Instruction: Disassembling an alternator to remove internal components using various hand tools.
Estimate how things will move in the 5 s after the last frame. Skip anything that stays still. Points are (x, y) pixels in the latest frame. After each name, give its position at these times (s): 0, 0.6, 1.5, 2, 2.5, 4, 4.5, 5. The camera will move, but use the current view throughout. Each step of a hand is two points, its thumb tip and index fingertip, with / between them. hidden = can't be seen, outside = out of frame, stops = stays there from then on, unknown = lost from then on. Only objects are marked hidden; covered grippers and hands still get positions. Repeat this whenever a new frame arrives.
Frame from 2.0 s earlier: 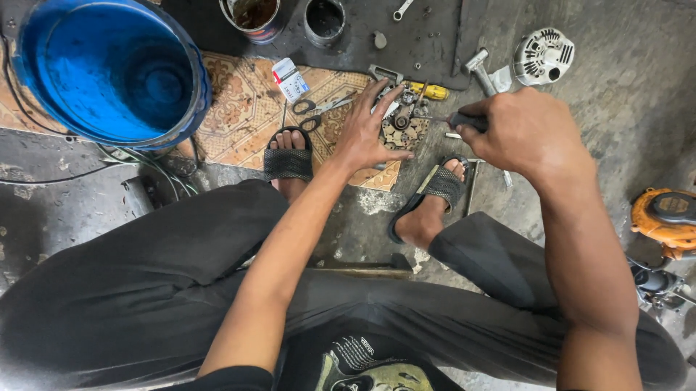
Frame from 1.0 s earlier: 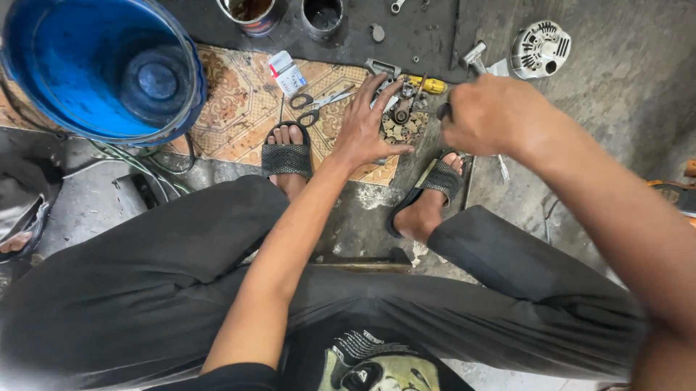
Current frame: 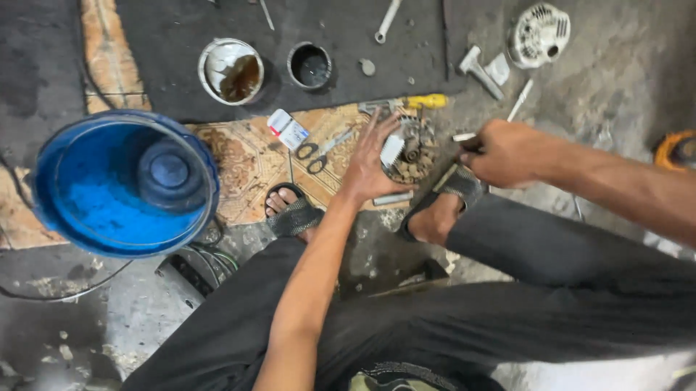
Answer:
black and red screwdriver: (470, 142) (460, 148) (462, 150) (458, 149) (448, 147) (534, 168) (517, 152) (513, 149)
open alternator body with white tag: (408, 150) (410, 156) (416, 151) (415, 149) (412, 148) (437, 147) (441, 143) (442, 145)
left hand: (420, 187)/(400, 119) (421, 187)/(404, 126) (417, 186)/(411, 124) (419, 184)/(409, 122) (418, 184)/(407, 120) (425, 185)/(425, 113) (436, 181)/(420, 113) (436, 183)/(422, 115)
right hand: (460, 160)/(470, 152) (459, 164)/(474, 172) (487, 174)/(491, 181) (482, 174)/(490, 176) (478, 174)/(483, 170) (550, 186)/(547, 154) (531, 167)/(526, 141) (531, 165)/(525, 137)

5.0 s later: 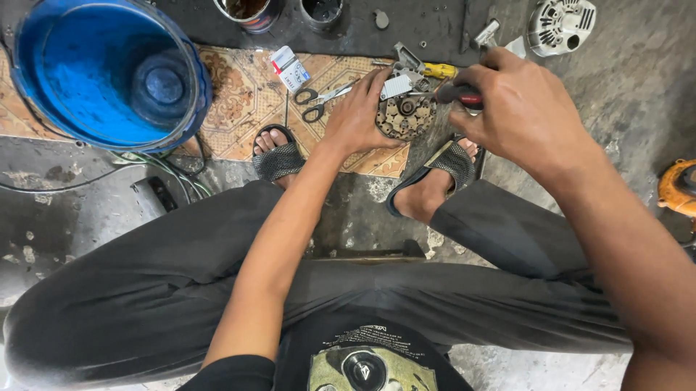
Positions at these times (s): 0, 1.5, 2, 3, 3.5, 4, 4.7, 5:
black and red screwdriver: (448, 95) (427, 103) (417, 101) (421, 108) (421, 111) (425, 114) (469, 185) (442, 187)
left hand: (396, 147)/(388, 68) (389, 159)/(381, 73) (392, 150)/(386, 76) (397, 158)/(398, 83) (396, 158)/(399, 82) (395, 154)/(399, 79) (393, 150)/(390, 72) (420, 145)/(411, 70)
right hand: (462, 113)/(462, 85) (424, 130)/(449, 126) (429, 127)/(448, 125) (453, 149)/(473, 141) (458, 158)/(476, 145) (456, 147)/(472, 143) (458, 210)/(469, 182) (431, 206)/(445, 183)

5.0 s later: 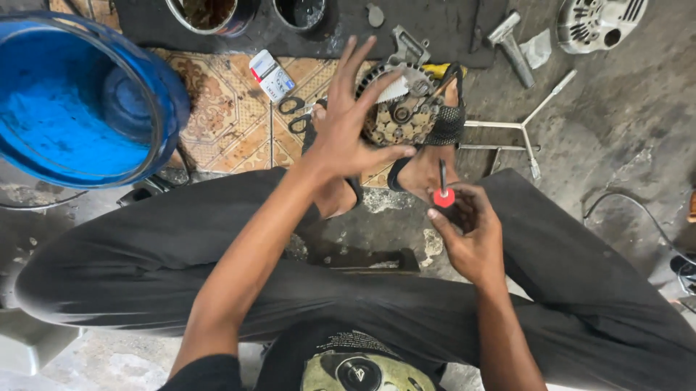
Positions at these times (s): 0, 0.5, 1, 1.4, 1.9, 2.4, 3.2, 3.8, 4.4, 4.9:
black and red screwdriver: (444, 198) (444, 239) (469, 256) (476, 259) (476, 267) (468, 262) (440, 233) (501, 192) (474, 134) (467, 95)
left hand: (417, 155)/(406, 74) (462, 268)/(476, 252) (469, 291)/(478, 282) (473, 298)/(493, 289) (507, 326)/(515, 332) (496, 312)/(502, 315) (349, 202)/(351, 193) (352, 154)/(364, 164) (372, 155)/(376, 162) (375, 159)/(377, 161)
right hand: (431, 218)/(447, 194) (430, 240)/(440, 212) (427, 251)/(456, 226) (452, 246)/(451, 225) (441, 251)/(437, 235) (418, 274)/(433, 240) (448, 254)/(459, 233) (527, 210)/(583, 206) (475, 138)/(529, 124) (433, 82)/(504, 92)

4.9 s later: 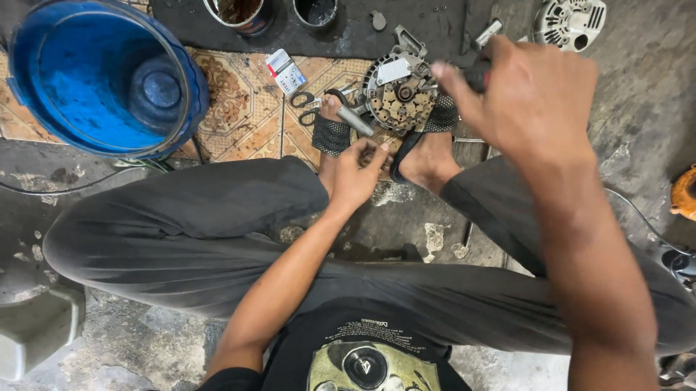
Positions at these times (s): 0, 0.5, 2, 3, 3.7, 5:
black and red screwdriver: (470, 76) (453, 83) (535, 69) (477, 79) (472, 86) (469, 103)
open alternator body with white tag: (401, 91) (407, 95) (408, 96) (412, 94) (412, 96) (409, 107)
left hand: (384, 150)/(385, 153) (411, 135)/(398, 54) (408, 137)/(408, 56) (408, 139)/(416, 58) (410, 128)/(413, 58) (388, 143)/(422, 75)
right hand: (441, 64)/(500, 73) (463, 48)/(513, 90) (541, 60)/(567, 65) (475, 83)/(489, 57) (461, 68)/(508, 88) (461, 112)/(485, 82)

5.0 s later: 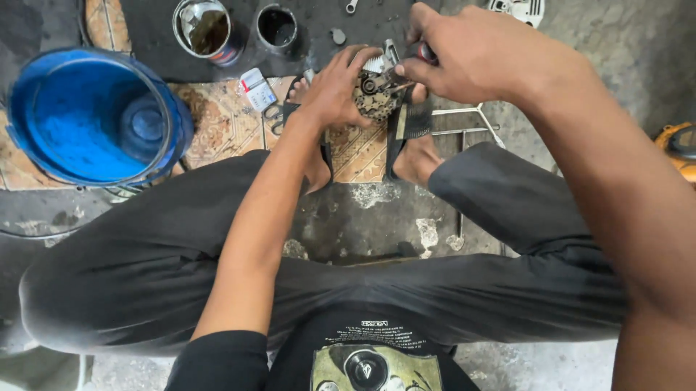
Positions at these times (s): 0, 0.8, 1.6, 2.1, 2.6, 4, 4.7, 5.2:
black and red screwdriver: (418, 61) (397, 83) (397, 82) (396, 81) (406, 77) (413, 69) (415, 74) (411, 77)
open alternator body with white tag: (374, 87) (371, 95) (353, 88) stops
small metal hammer: (443, 18) (443, 18) (443, 18) (443, 18) (443, 18) (467, 24) (484, 57) (451, 71)
left hand: (362, 128)/(381, 54) (356, 133)/(383, 55) (398, 105)/(399, 91) (394, 106)/(408, 58) (435, 103)/(439, 56) (440, 79)/(420, 86) (441, 82)/(437, 75) (441, 88)/(443, 82)
right hand: (410, 69)/(429, 38) (397, 91)/(422, 55) (426, 92)/(408, 64) (425, 88)/(428, 65) (423, 93)/(435, 61) (467, 40)/(482, 24) (508, 83)/(507, 64) (510, 87)/(515, 83)

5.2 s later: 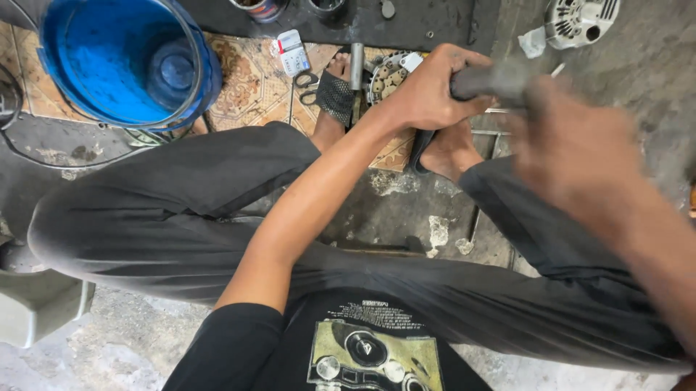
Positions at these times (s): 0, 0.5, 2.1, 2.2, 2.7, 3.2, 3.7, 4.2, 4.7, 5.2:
black and red screwdriver: (459, 85) (462, 85) (466, 94) (463, 97) (459, 92) (461, 91) (456, 98) (459, 107) (455, 114) (452, 119)
small metal hammer: (502, 86) (511, 87) (542, 101) (560, 76) (650, 142) (629, 59) (543, 86) (504, 55) (496, 67) (501, 142)
left hand: (488, 102)/(492, 96) (485, 108)/(493, 94) (488, 113)/(474, 107) (487, 113)/(479, 107) (478, 112)/(469, 106) (481, 111)/(464, 107) (482, 111)/(474, 104) (472, 147)/(465, 123) (463, 133)/(466, 121) (459, 137)/(460, 133)
right hand: (561, 114)/(567, 111) (521, 125)/(541, 103) (577, 168)/(582, 164) (578, 147)/(584, 129) (574, 172)/(589, 154) (595, 120)/(589, 102) (526, 111)/(557, 117) (467, 101)/(497, 72) (459, 113)/(484, 66) (506, 158)/(538, 152)

